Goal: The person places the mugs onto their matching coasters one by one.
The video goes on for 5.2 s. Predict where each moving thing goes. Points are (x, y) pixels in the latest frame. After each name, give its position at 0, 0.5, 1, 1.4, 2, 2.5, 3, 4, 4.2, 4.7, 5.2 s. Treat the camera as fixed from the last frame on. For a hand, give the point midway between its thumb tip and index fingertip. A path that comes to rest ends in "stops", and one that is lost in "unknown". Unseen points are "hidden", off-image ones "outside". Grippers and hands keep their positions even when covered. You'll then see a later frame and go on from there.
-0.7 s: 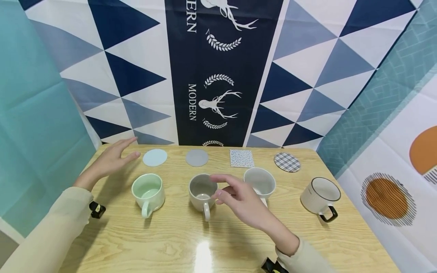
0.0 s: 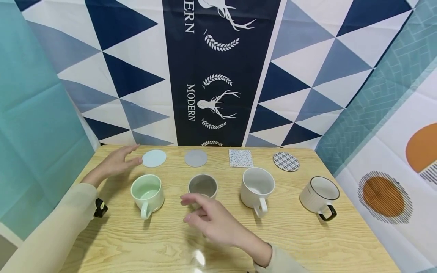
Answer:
left hand: (147, 152) (151, 156) (152, 158) stops
right hand: (189, 207) (176, 217) (167, 223) (168, 223) (169, 220) (168, 220) (167, 220) (154, 222) (152, 220) (147, 217) (153, 215)

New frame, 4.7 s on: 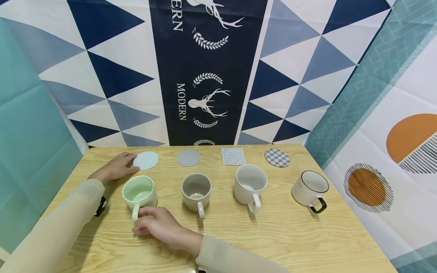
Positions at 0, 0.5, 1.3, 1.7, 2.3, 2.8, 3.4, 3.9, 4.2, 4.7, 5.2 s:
light green mug: (140, 194) (141, 196) (141, 196) (143, 186) (140, 170) (142, 161) (145, 152) (147, 151) (146, 150) (144, 150) (143, 151)
right hand: (141, 220) (147, 216) (150, 216) (152, 204) (148, 186) (146, 174) (148, 165) stops

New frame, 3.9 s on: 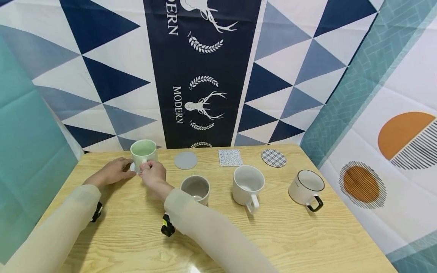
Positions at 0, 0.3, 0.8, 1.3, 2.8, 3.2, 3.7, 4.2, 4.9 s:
right hand: (147, 165) (147, 164) (144, 164) (144, 165) (147, 164) (161, 150) (199, 149) (226, 155) (236, 169)

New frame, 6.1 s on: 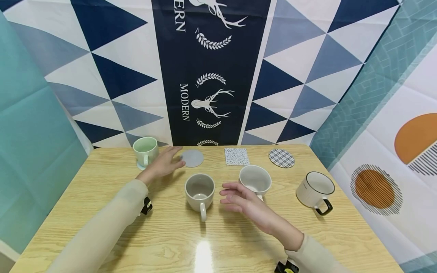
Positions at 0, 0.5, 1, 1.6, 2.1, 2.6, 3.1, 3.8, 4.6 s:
right hand: (233, 191) (230, 195) (230, 199) (230, 200) (230, 201) (228, 204) (219, 210) (210, 213) (205, 213)

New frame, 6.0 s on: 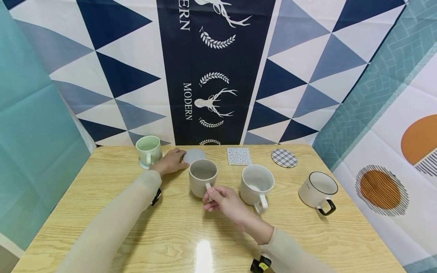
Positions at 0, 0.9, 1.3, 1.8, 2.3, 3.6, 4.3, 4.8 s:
gray-brown mug: (203, 178) (202, 156) (202, 149) (199, 148) (198, 146) (196, 146) stops
right hand: (212, 195) (210, 170) (209, 162) (206, 159) (205, 156) (202, 156) stops

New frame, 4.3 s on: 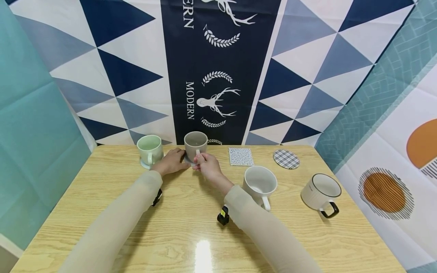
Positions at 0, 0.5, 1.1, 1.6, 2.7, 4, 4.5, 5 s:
left hand: (195, 158) (195, 158) (195, 158) (193, 155) (195, 145) (237, 160) stops
right hand: (202, 157) (202, 157) (204, 156) (213, 152) (277, 154) (291, 185) (288, 188) (287, 193)

